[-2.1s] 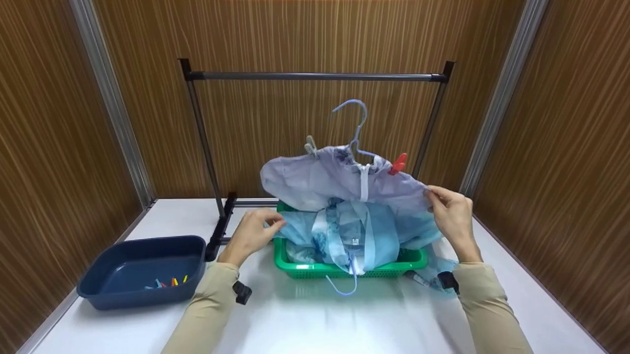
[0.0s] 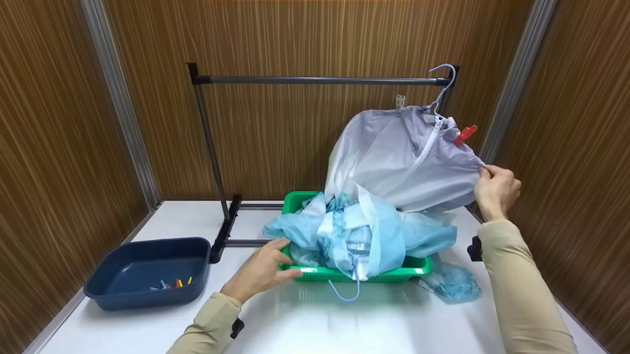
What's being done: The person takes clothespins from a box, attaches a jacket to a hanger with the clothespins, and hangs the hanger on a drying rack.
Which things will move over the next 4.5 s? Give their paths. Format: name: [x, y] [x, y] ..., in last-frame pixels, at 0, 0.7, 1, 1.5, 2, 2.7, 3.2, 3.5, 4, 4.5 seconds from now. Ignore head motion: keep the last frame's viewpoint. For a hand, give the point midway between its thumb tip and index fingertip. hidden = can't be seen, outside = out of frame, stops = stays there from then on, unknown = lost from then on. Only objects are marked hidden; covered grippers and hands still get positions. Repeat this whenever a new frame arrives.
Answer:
left hand: [302, 267] [302, 267] [303, 266] [303, 267] [304, 267] [305, 266] [305, 265] [306, 257] [304, 244] [304, 236]
right hand: [488, 164] [487, 169] [487, 172] [484, 169] [473, 174] [440, 195] [414, 225] [413, 233] [414, 245] [413, 240]

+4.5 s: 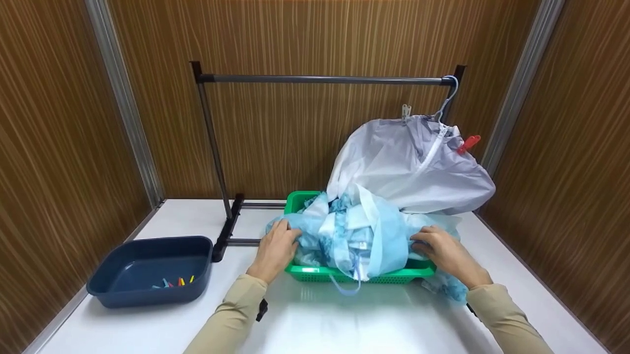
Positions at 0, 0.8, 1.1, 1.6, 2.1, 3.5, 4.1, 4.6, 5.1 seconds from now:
light blue jacket on a hanger: [360, 234] [360, 219] [356, 211] [357, 208] stops
left hand: [305, 236] [300, 196] [294, 186] [296, 198] [294, 193] [292, 192] [282, 188] stops
right hand: [416, 242] [418, 212] [418, 208] [421, 191] [422, 175] [428, 190] [430, 188] [433, 194] [431, 197]

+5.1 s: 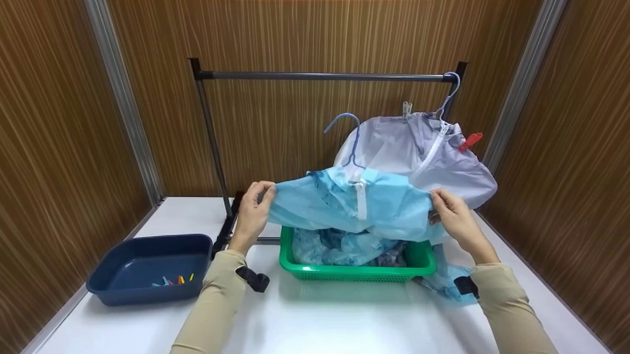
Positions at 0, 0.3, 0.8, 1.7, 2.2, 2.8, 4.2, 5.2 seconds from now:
left hand: [283, 187] [283, 188] [286, 187] [283, 186] [275, 186] [260, 198] [212, 235] unknown

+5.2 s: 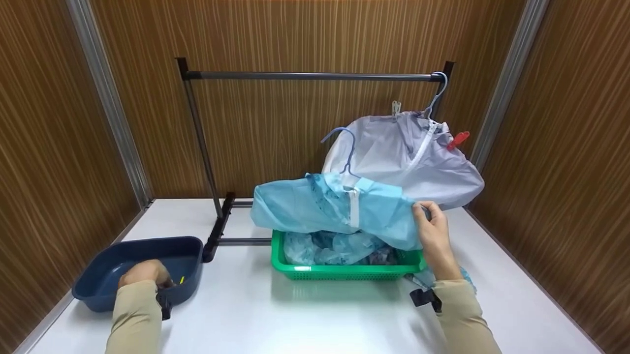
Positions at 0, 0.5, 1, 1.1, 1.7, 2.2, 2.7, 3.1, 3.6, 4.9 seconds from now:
teal clothespin: hidden hidden hidden hidden hidden hidden hidden hidden [225, 213] [294, 182]

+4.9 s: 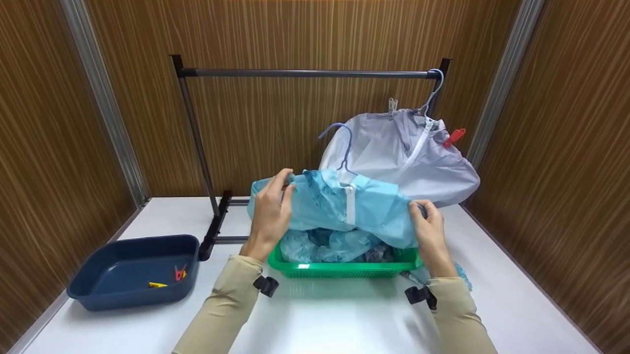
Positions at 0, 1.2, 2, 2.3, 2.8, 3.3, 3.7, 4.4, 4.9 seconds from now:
light blue jacket on a hanger: [338, 204] [338, 204] [324, 204] [330, 205] [329, 205] [325, 205] [321, 208] stops
teal clothespin: [289, 180] [335, 174] [383, 185] [397, 188] [395, 192] [387, 188] [380, 185] [379, 183] [380, 179]
left hand: [299, 176] [344, 169] [391, 180] [403, 184] [392, 188] [382, 187] [385, 185] [382, 180] [374, 179]

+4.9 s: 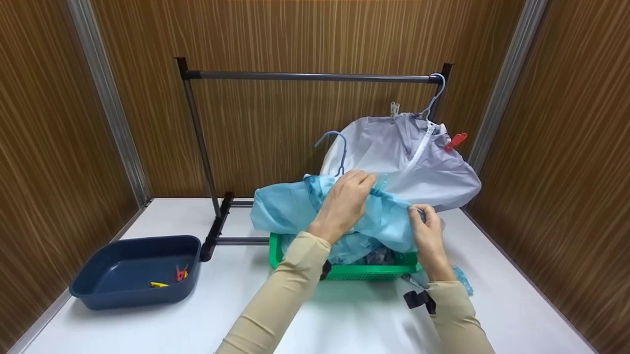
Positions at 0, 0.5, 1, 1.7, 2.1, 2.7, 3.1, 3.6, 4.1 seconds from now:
light blue jacket on a hanger: [319, 207] [359, 208] [342, 208] stops
left hand: [375, 181] [360, 186] [339, 193] [303, 210] [292, 213] [263, 209] [235, 213] [207, 228] [188, 259]

